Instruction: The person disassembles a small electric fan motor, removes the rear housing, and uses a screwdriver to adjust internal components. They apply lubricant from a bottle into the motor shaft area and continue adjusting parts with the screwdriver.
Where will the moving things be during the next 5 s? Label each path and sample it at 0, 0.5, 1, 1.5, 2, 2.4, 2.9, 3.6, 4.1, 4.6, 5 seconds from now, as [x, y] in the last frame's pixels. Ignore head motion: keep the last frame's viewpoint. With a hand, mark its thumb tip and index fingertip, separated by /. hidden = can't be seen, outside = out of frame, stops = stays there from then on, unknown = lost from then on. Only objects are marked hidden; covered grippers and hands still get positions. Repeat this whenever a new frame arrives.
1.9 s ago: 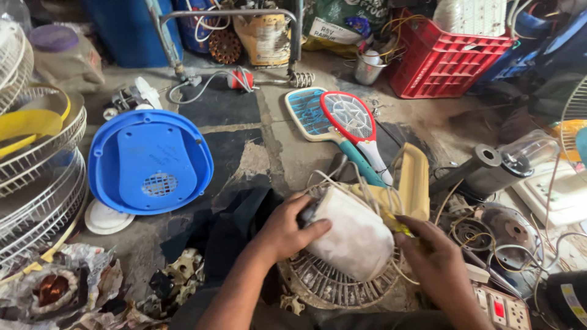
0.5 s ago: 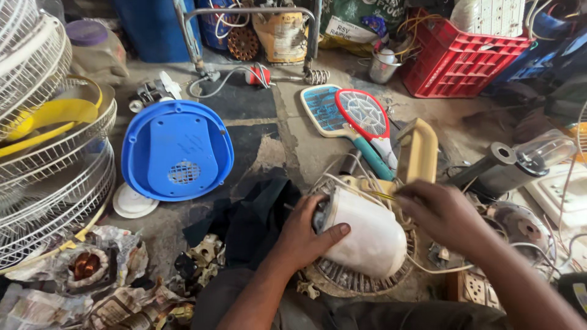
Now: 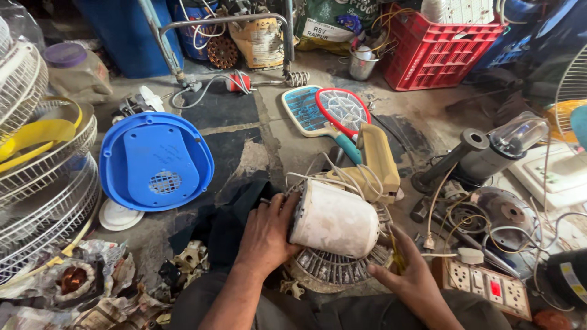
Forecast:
white plastic motor housing: [336, 220] [338, 194] [304, 169] [304, 169] [307, 169] [306, 173] [298, 175] [311, 185] [342, 209] [464, 230] [437, 228]
grey metal fan motor: [293, 209] hidden hidden hidden hidden hidden hidden hidden [291, 209] [296, 218] [267, 205]
yellow-handled screwdriver: [396, 254] [408, 201] [336, 223] [341, 215] [302, 223] [353, 257] [339, 214] [315, 263] hidden hidden hidden
beige plastic fan base: [376, 165] [375, 155] [354, 146] [353, 146] [357, 148] [356, 149] [351, 151] [341, 144] [343, 150] [369, 160] [364, 162]
left hand: [304, 245]/[295, 191] [322, 227]/[296, 195] [284, 195]/[286, 187] [272, 188]/[285, 186] [286, 188]/[289, 187] [270, 188]/[278, 182] [251, 188]/[271, 203] [265, 203]/[273, 190] [302, 223]/[295, 199] [263, 199]/[270, 196] [233, 184]/[249, 187]
right hand: [373, 267]/[392, 233] [377, 211]/[387, 185] [336, 232]/[336, 214] [334, 222]/[334, 206] [308, 240]/[315, 234] [344, 254]/[350, 246] [334, 218]/[328, 206] [308, 270]/[309, 265] [365, 257]/[378, 183] [438, 249]/[496, 222] [403, 248]/[459, 230]

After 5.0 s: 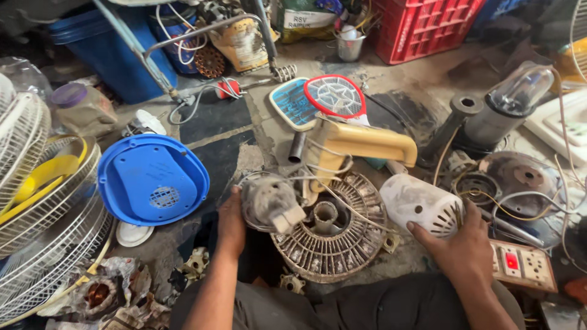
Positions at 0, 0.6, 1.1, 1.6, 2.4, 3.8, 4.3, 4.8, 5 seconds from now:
white plastic motor housing: [422, 207] [397, 211] stops
grey metal fan motor: [271, 204] [280, 208] [312, 221] [317, 214] [314, 204] [319, 202] stops
yellow-handled screwdriver: hidden hidden hidden hidden hidden [378, 211] [355, 225] hidden hidden
beige plastic fan base: [360, 147] [356, 145] [365, 177] [366, 176] [360, 169] stops
left hand: [235, 189]/[253, 189] [242, 190]/[260, 187] [299, 209]/[291, 195] [296, 197]/[293, 190] [286, 182]/[289, 185] [287, 179]/[289, 182] [286, 179]/[292, 178] [286, 175]/[287, 173] [289, 177]/[294, 178]
right hand: [413, 229]/[474, 202] [415, 217]/[439, 212] [345, 256]/[354, 233] [343, 226]/[346, 231] [336, 219]/[341, 210] [356, 218]/[358, 202] [349, 232]/[347, 208] [348, 238]/[339, 223] [353, 232]/[343, 215]

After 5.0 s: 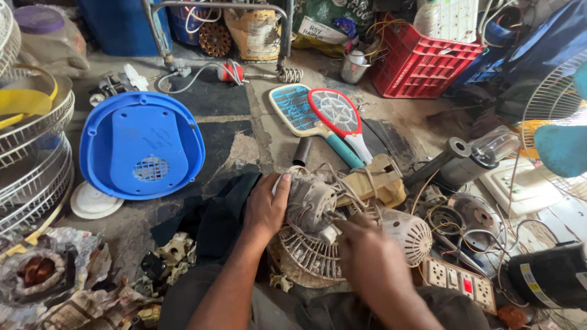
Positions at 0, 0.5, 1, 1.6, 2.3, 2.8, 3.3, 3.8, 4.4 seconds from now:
grey metal fan motor: [310, 205] [315, 206] [317, 209] [315, 210] [317, 209] [317, 208] [319, 207] [324, 209] [324, 225]
yellow-handled screwdriver: hidden hidden [348, 208] [390, 222] [372, 233] [350, 221] [355, 230] [360, 239] [337, 271]
beige plastic fan base: [374, 183] [374, 183] [374, 183] [374, 183] [374, 183] [374, 183] [374, 183] [377, 186] [381, 193]
left hand: [286, 177]/[286, 179] [290, 178]/[288, 178] [292, 180]/[291, 182] [291, 179]/[289, 181] [294, 180]/[291, 182] [295, 179]/[295, 181] [298, 178]/[296, 175] [306, 183]/[302, 178] [318, 217]/[311, 200]
right hand: [346, 242]/[337, 223] [364, 217]/[353, 207] [363, 221]/[356, 213] [381, 229]/[380, 213] [377, 237]/[379, 228] [358, 229]/[360, 218] [336, 252]/[339, 242] [366, 245]/[360, 229] [342, 277]/[342, 262]

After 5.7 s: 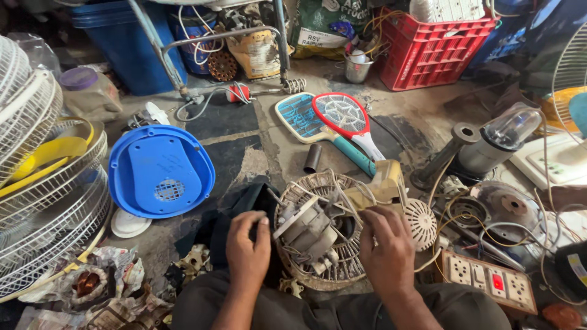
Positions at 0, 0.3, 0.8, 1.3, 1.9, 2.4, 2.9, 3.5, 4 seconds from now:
grey metal fan motor: [307, 232] [309, 232] [310, 233] [308, 234] [311, 227] [310, 194] [306, 201] [311, 202] [312, 205]
yellow-handled screwdriver: hidden [362, 223] [350, 219] [349, 218] [399, 226] [392, 234] [348, 227] [353, 246] [372, 217]
left hand: [264, 219]/[261, 215] [275, 223]/[278, 224] [278, 222]/[279, 225] [275, 221]/[278, 226] [289, 218]/[285, 211] [275, 188]/[271, 190] [273, 203]/[270, 201] [297, 232]/[287, 215] [272, 227]/[275, 211]
right hand: [366, 224]/[365, 214] [358, 221]/[360, 213] [353, 217]/[355, 210] [349, 216]/[351, 208] [402, 213]/[412, 202] [380, 233]/[380, 220] [332, 225]/[339, 211] [332, 242]/[336, 233] [353, 212]/[360, 200]

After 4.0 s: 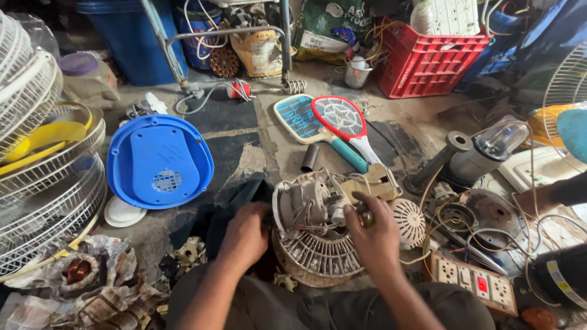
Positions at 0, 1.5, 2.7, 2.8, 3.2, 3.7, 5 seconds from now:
grey metal fan motor: [307, 204] [319, 212] [325, 212] stops
yellow-handled screwdriver: [366, 218] [413, 222] [369, 206] [367, 195] [359, 204] [362, 206] [337, 179]
left hand: [266, 224]/[270, 208] [275, 228]/[274, 216] [284, 230]/[282, 220] [284, 231]/[285, 218] [286, 233]/[285, 222] stops
right hand: [347, 212]/[355, 201] [431, 180]/[423, 178] [371, 178]/[373, 177] [368, 181]/[372, 177] [372, 187]/[374, 182] [384, 189]/[380, 188] [335, 178]/[338, 158]

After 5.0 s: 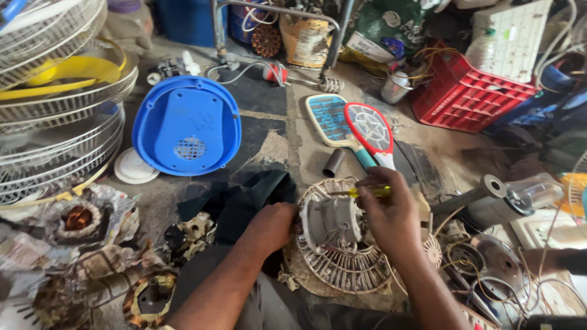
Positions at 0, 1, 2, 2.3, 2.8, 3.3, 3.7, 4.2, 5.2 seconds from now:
grey metal fan motor: [331, 221] [334, 226] [337, 216] [334, 217] [349, 219] [351, 222] [352, 231] [358, 235] [336, 220]
yellow-handled screwdriver: [363, 192] [335, 213] [386, 244] [354, 198] [373, 185] [378, 184] [363, 184] [369, 187] [407, 252]
left hand: [292, 227]/[295, 219] [297, 224]/[305, 218] [296, 220]/[299, 212] [294, 219]/[298, 212] [298, 222]/[305, 218] [300, 225]/[307, 216] [303, 233]/[308, 232] [309, 236]/[312, 234] [320, 253]/[318, 226]
right hand: [362, 190]/[370, 171] [336, 193]/[337, 185] [389, 243]/[390, 227] [365, 203]/[364, 187] [381, 186]/[379, 176] [387, 179]/[392, 167] [364, 174]/[368, 162] [376, 168]/[380, 160] [420, 256]/[427, 242]

